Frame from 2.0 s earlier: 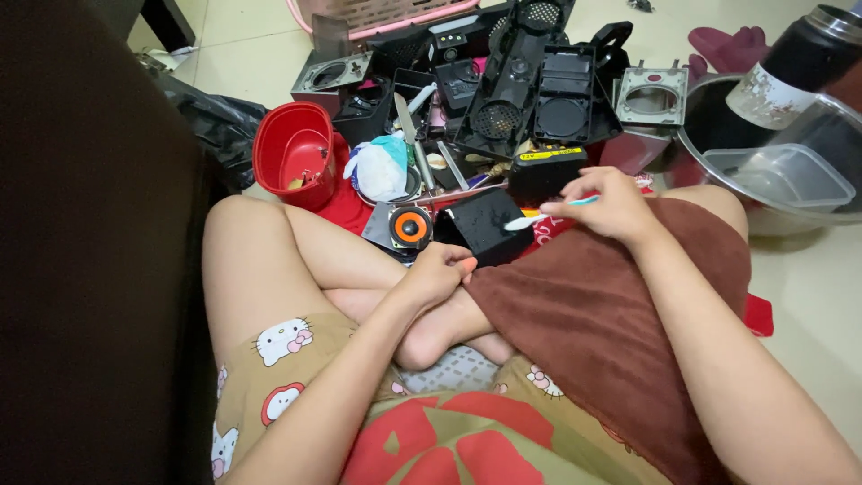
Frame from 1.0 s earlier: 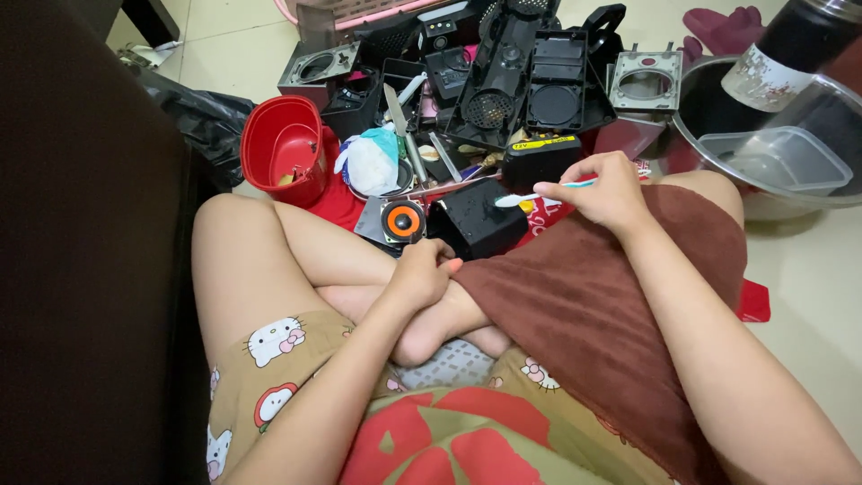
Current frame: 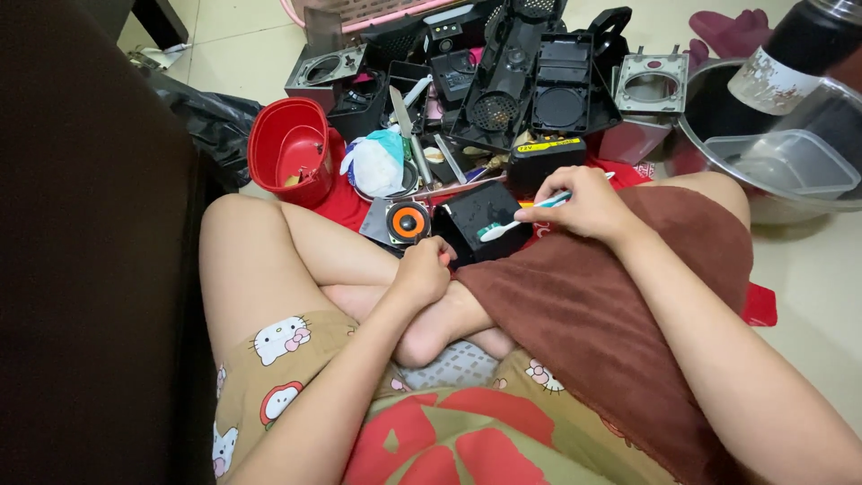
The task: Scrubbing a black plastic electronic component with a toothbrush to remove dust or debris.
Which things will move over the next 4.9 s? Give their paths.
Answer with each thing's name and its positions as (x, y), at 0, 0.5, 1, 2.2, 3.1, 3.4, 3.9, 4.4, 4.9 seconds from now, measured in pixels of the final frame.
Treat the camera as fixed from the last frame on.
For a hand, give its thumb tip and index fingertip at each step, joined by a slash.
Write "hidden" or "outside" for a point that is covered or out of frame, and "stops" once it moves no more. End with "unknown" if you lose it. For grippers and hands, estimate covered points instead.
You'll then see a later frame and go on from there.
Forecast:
white and teal toothbrush: (545, 205) (554, 209) (562, 178) (559, 173) (536, 192) (520, 199) (532, 192) (552, 171) (530, 197)
black plastic speaker housing: (485, 224) (485, 224) (485, 224) (476, 219) (469, 214) (467, 212) (469, 211) (467, 213) (456, 211)
left hand: (447, 255)/(455, 260) (443, 257)/(455, 262) (439, 233)/(450, 250) (390, 197)/(443, 192) (373, 199)/(433, 189) (375, 200)/(436, 187) (374, 201)/(439, 187) (370, 208)/(430, 186) (354, 218)/(410, 193)
right hand: (523, 223)/(539, 210) (531, 231)/(542, 215) (549, 174)/(564, 176) (529, 175)/(561, 186) (495, 207)/(532, 197) (482, 214)/(517, 204) (495, 207)/(529, 201) (517, 177)/(547, 179) (495, 211)/(523, 200)

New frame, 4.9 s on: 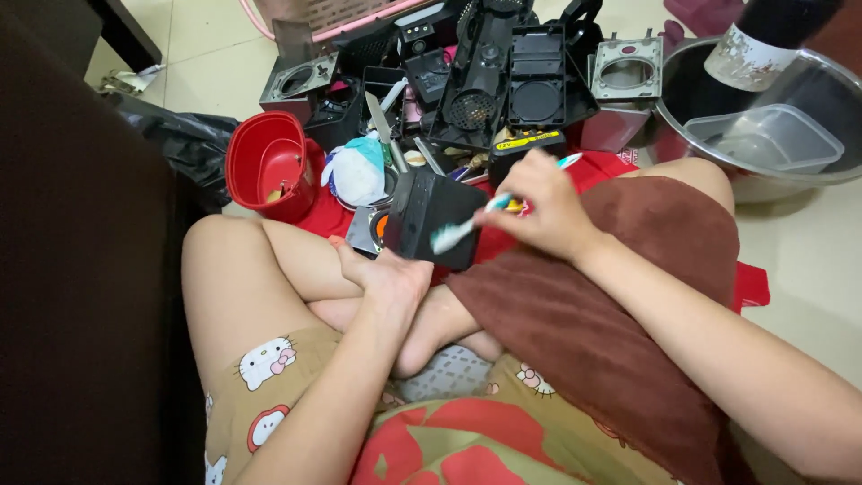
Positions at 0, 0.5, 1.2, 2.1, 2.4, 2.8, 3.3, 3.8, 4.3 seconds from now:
white and teal toothbrush: (506, 201) (509, 188) (534, 174) (541, 172) (521, 183) (513, 194) (500, 198) (515, 193) (540, 176)
black plastic speaker housing: (435, 220) (447, 219) (454, 217) (457, 221) (458, 223) (461, 222) (463, 222) (456, 220) (454, 218)
left hand: (331, 235)/(388, 205) (353, 207)/(415, 194) (359, 205)/(421, 203) (365, 205)/(427, 208) (365, 205)/(431, 206) (366, 199)/(437, 202) (367, 200)/(442, 201) (355, 207)/(424, 203) (355, 206)/(422, 202)
right hand: (472, 217)/(500, 204) (495, 180)/(513, 212) (500, 177)/(529, 184) (494, 188)/(529, 187) (481, 197)/(516, 190) (475, 208)/(512, 201) (462, 210)/(499, 206) (476, 206)/(511, 199) (501, 179)/(538, 180)

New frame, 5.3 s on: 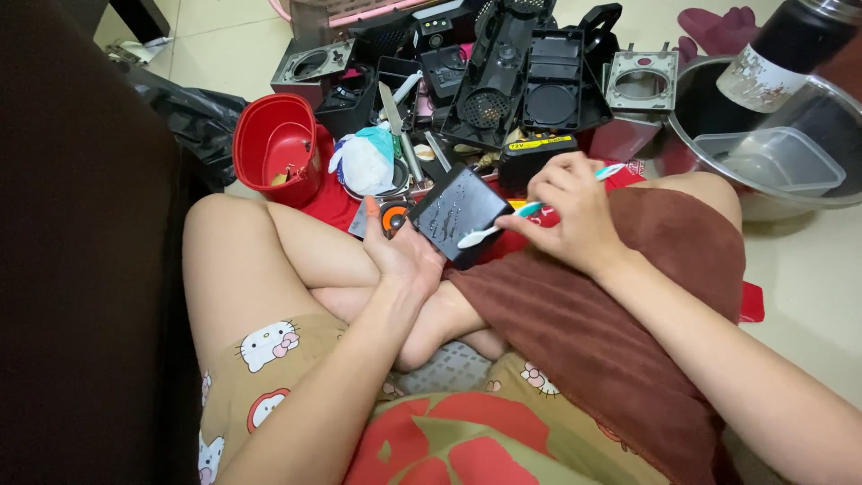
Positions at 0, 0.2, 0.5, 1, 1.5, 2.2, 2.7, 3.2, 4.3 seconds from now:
white and teal toothbrush: (539, 205) (553, 188) (554, 188) (565, 182) (562, 184) (549, 202) (552, 179) (561, 184) (594, 153)
black plastic speaker housing: (461, 217) (460, 220) (460, 219) (457, 217) (456, 219) (454, 220) (466, 219) (457, 221) (480, 220)
left hand: (362, 192)/(426, 186) (364, 193)/(428, 186) (363, 196)/(424, 187) (360, 204)/(414, 190) (371, 214)/(424, 198) (386, 212)/(426, 202) (398, 200)/(444, 197) (385, 209)/(429, 200) (402, 180)/(469, 201)
right hand: (495, 219)/(531, 210) (510, 194)/(550, 192) (512, 192)/(550, 190) (524, 181)/(561, 187) (518, 189)/(556, 188) (505, 212)/(542, 208) (514, 180)/(546, 185) (525, 185)/(555, 192) (560, 137)/(585, 160)

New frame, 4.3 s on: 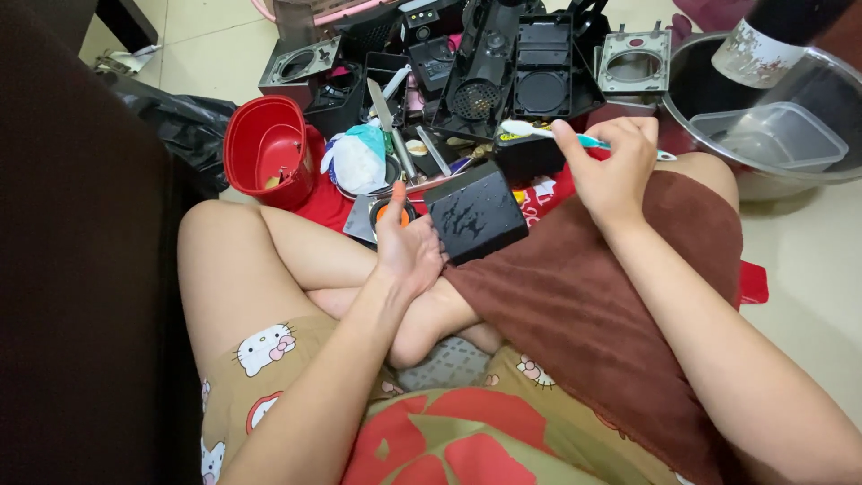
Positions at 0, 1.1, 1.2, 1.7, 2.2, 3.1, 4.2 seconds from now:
white and teal toothbrush: (589, 141) (540, 171) (539, 173) (539, 164) (546, 162) (561, 147) (536, 165)
black plastic speaker housing: (475, 214) (461, 188) (460, 186) (455, 188) (449, 189) (460, 205) (450, 196)
left hand: (395, 178)/(464, 196) (358, 171)/(435, 153) (354, 167)/(436, 147) (348, 170)/(430, 153) (346, 178)/(411, 146) (387, 178)/(423, 169) (378, 191)/(405, 174)
right hand: (553, 127)/(580, 149) (502, 168)/(537, 177) (499, 171)/(534, 180) (501, 164)/(534, 172) (514, 158)/(543, 167) (527, 140)/(559, 155) (495, 168)/(528, 170)

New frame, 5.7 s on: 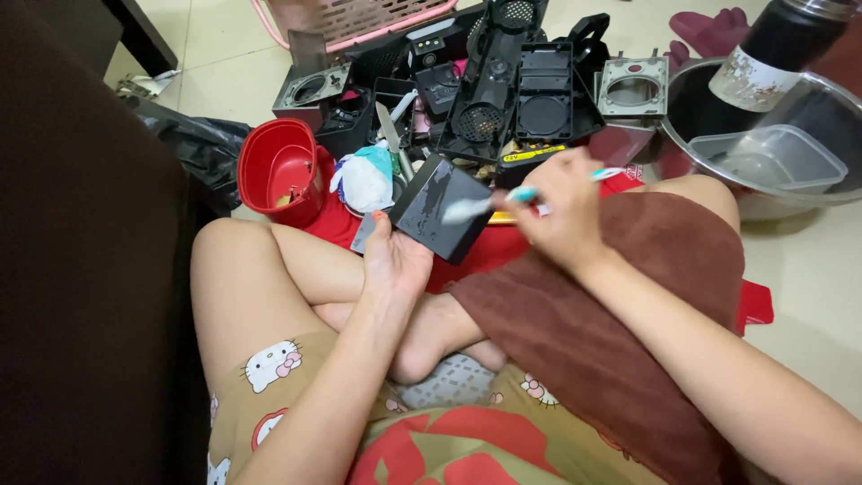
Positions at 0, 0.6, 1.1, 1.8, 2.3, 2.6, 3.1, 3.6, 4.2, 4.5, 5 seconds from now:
white and teal toothbrush: (531, 193) (543, 194) (531, 220) (542, 191) (603, 150) (594, 141) (562, 159) (544, 175) (531, 192) (536, 187) (532, 194)
black plastic speaker housing: (443, 209) (439, 204) (435, 201) (449, 208) (453, 206) (459, 214) (461, 184) (454, 204) (448, 214) stops
left hand: (370, 209)/(406, 193) (366, 208)/(395, 190) (362, 209)/(390, 189) (375, 205)/(410, 191) (377, 198)/(413, 183) (386, 200)/(423, 186) (374, 181)/(416, 169) (373, 186)/(413, 182) (372, 188)/(393, 187) (372, 189)/(397, 186) (374, 188)/(401, 190)
right hand: (496, 197)/(524, 198) (507, 194)/(540, 198) (488, 228)/(523, 223) (504, 191)/(536, 195) (582, 127)/(593, 156) (590, 128)/(585, 150) (555, 150)/(549, 162) (525, 177)/(532, 165) (516, 190)/(523, 185) (522, 185)/(529, 181) (517, 194)/(524, 192)

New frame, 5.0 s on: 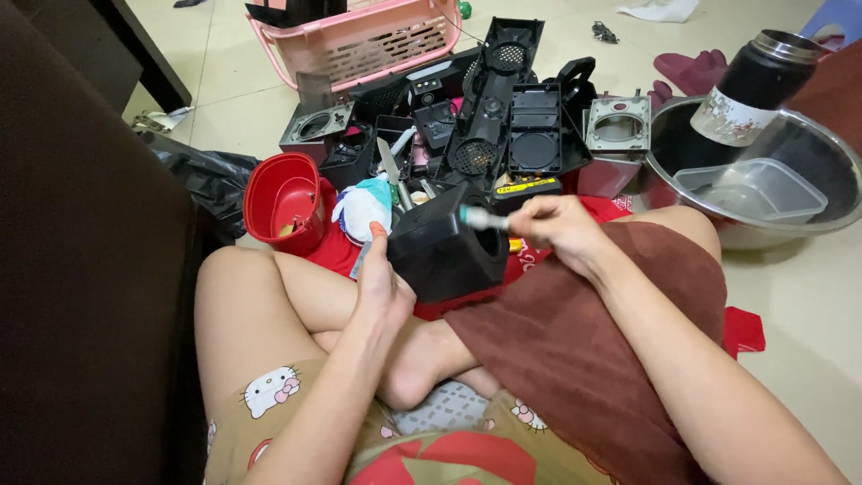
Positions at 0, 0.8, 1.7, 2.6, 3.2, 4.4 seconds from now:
black plastic speaker housing: (447, 244) (446, 254) (448, 253) (424, 239) stops
left hand: (374, 219)/(399, 221) (377, 221)/(399, 222) (368, 228)/(401, 232) (343, 220)/(376, 223) (338, 229)/(367, 229) (347, 229)/(384, 226)
right hand: (508, 225)/(516, 224) (523, 211)/(528, 213) (513, 219)/(521, 212) (522, 201)/(524, 217) (504, 210)/(519, 238) (510, 202)/(527, 229)

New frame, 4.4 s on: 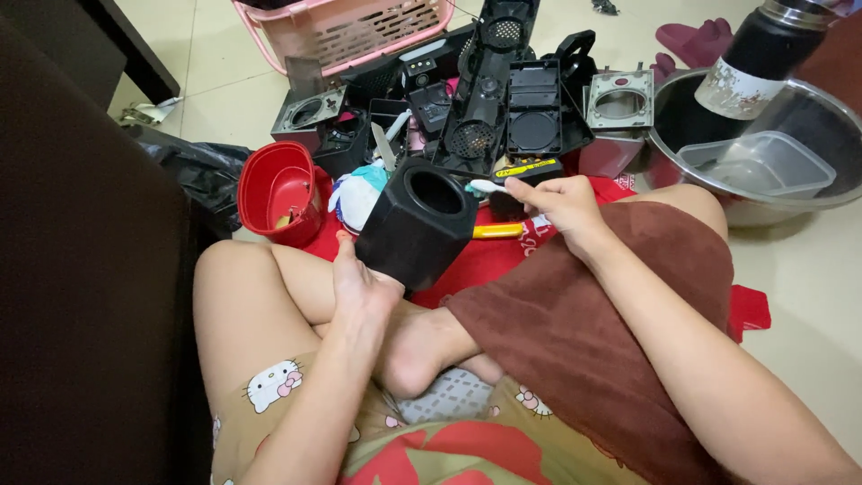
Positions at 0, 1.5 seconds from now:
black plastic speaker housing: (416, 225) (439, 225)
left hand: (338, 217)/(377, 212) (360, 207)/(403, 209)

